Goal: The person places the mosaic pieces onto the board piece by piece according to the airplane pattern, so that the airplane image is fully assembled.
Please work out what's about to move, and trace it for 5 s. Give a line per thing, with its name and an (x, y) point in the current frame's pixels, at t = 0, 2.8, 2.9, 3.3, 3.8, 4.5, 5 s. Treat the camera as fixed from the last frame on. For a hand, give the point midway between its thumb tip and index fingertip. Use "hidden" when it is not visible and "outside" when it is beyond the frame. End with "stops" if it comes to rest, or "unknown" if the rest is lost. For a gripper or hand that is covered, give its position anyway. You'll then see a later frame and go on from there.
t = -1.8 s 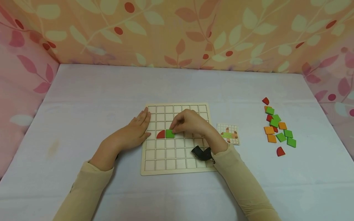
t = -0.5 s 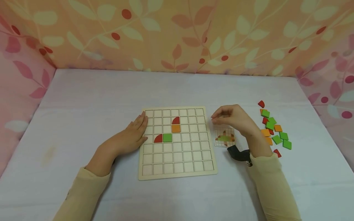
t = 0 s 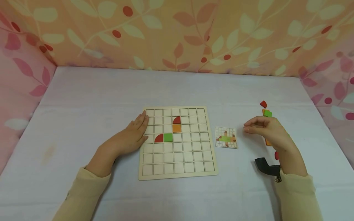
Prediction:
green square tile: hidden hidden (285, 135) (287, 130) (276, 125) (263, 126) (243, 122)

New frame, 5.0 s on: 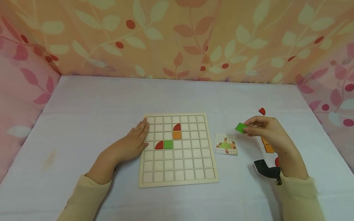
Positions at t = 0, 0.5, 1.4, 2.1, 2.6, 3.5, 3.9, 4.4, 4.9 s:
green square tile: (241, 128) (217, 118) (184, 135) (181, 141) (180, 142) (179, 144) stops
right hand: (244, 128) (220, 119) (186, 134) (183, 141) (182, 141) (181, 143) (181, 143) (201, 135) (230, 134)

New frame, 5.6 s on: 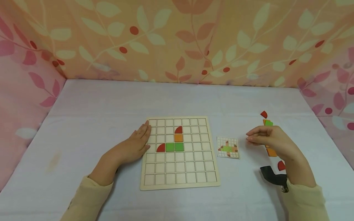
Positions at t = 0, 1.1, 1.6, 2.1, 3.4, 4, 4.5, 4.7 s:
green square tile: (279, 151) (279, 151) (279, 151) (279, 151) (279, 150) (277, 143) (272, 135) (268, 133)
right hand: (248, 137) (281, 138) (283, 144) (281, 147) (279, 150) (283, 144) (277, 136) (272, 133)

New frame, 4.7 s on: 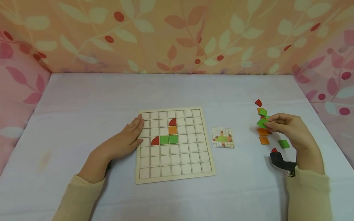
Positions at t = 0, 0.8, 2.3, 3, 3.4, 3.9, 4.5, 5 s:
green square tile: (263, 123) (243, 121) (198, 118) (185, 129) (184, 136) stops
right hand: (267, 123) (246, 120) (199, 117) (186, 128) (185, 135) (184, 136) (185, 136) (194, 129)

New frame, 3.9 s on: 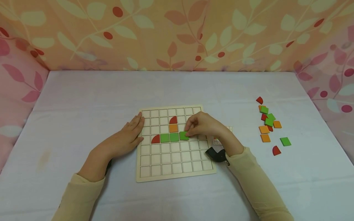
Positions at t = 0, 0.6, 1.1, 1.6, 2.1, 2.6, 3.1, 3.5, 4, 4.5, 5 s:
orange square tile: (264, 130) (264, 130) (264, 130) (264, 130) (264, 130) (264, 130) (264, 130) (264, 129) (259, 130) (257, 130) (253, 132)
right hand: (185, 135) (186, 134) (195, 127) (218, 123) (238, 126) (258, 123) (265, 124) (266, 125) (261, 128) (258, 129) (254, 130)

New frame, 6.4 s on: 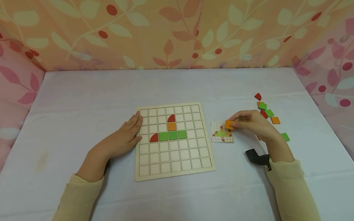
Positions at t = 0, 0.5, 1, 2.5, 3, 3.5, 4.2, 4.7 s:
orange square tile: (230, 125) (216, 128) (201, 130) (192, 133) stops
right hand: (230, 123) (217, 127) (201, 129) (193, 131) (193, 131) (196, 131) (212, 125) (234, 128)

